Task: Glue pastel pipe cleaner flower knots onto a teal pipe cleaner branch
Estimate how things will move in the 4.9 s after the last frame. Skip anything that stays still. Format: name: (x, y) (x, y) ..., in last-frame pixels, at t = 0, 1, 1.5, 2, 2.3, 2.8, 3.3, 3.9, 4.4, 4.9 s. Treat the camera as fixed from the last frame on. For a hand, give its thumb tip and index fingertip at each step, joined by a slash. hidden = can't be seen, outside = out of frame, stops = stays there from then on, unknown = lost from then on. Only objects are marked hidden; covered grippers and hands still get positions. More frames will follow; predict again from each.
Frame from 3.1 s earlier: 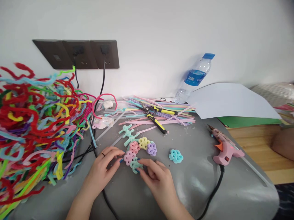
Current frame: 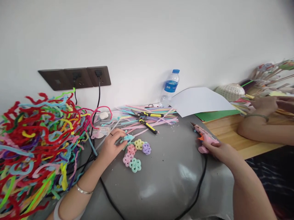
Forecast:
pink hot glue gun: (205, 138) (170, 166) (169, 167) (170, 170) (171, 167) (184, 153) (201, 131) (201, 137) stops
blue pipe cleaner flower: (128, 138) (130, 136) (130, 136) (130, 136) (130, 136) (130, 136) (129, 134) (128, 131) (146, 151) (149, 162)
left hand: (125, 138)/(125, 140) (126, 138)/(128, 136) (126, 139)/(128, 137) (128, 139)/(128, 136) (128, 139)/(128, 136) (127, 139)/(129, 137) (124, 136)/(126, 134) (126, 131)/(123, 131) (140, 151)/(138, 148) (125, 139)/(128, 139)
right hand: (200, 142)/(212, 155) (171, 174)/(170, 181) (170, 176)/(174, 188) (171, 181)/(173, 188) (170, 178)/(175, 189) (184, 159)/(173, 166) (201, 130)/(197, 136) (211, 152)/(212, 152) (147, 152)/(144, 151) (148, 161)/(151, 162)

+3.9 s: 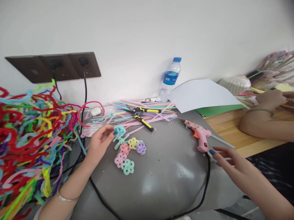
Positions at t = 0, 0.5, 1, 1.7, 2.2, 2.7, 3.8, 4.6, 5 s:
blue pipe cleaner flower: (119, 131) (138, 155) (143, 165) (138, 167) (136, 166) (136, 168) stops
left hand: (117, 131)/(115, 130) (132, 153)/(129, 151) (117, 139)/(120, 138) (118, 139)/(122, 138) (118, 139)/(122, 138) (112, 162)/(114, 161) (118, 168)/(118, 164) stops
right hand: (211, 152)/(211, 150) (138, 157)/(137, 153) (141, 164)/(146, 163) (139, 164)/(140, 164) (140, 163)/(140, 162) (140, 167)/(136, 165) (138, 167)/(135, 172) (155, 156)/(149, 156) (153, 147)/(146, 144)

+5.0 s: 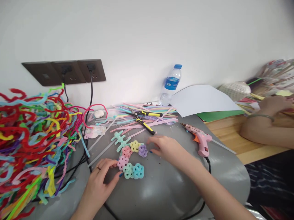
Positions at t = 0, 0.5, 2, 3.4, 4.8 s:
left hand: (118, 169)/(118, 164) (117, 168)/(118, 164) (115, 170)/(119, 165) (112, 168)/(117, 164) (111, 166)/(116, 160)
right hand: (154, 150)/(148, 147) (203, 104)/(197, 113) (140, 171)/(138, 175) (139, 171)/(137, 175) (141, 174)/(138, 177)

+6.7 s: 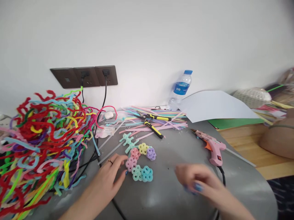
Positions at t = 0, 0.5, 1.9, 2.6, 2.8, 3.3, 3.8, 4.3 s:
left hand: (122, 169)/(131, 162) (125, 176)/(130, 163) (123, 167)/(127, 159) (126, 169)/(128, 159) (126, 169)/(128, 159) (128, 170)/(129, 160) (137, 178)/(131, 155) (137, 179)/(128, 154)
right hand: (175, 180)/(174, 186) (149, 172)/(146, 176) (148, 172)/(146, 178) (154, 168)/(150, 172) (162, 157)/(156, 160) (155, 155)/(153, 156) (154, 156)/(152, 157) (154, 159)/(153, 160)

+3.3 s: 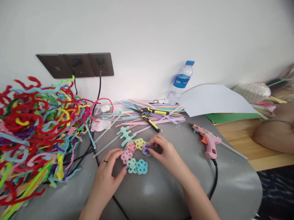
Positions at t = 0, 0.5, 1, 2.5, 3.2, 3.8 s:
pink hot glue gun: (209, 140) (209, 140) (209, 140) (214, 143) (175, 169) (172, 168)
left hand: (123, 163)/(124, 153) (132, 171)/(126, 149) (132, 171)/(123, 147) (133, 175)/(140, 174) stops
right hand: (150, 148)/(149, 149) (149, 150)/(148, 151) (149, 153)/(148, 153) (210, 149)/(213, 156) (176, 175)/(175, 190) (172, 176)/(187, 201)

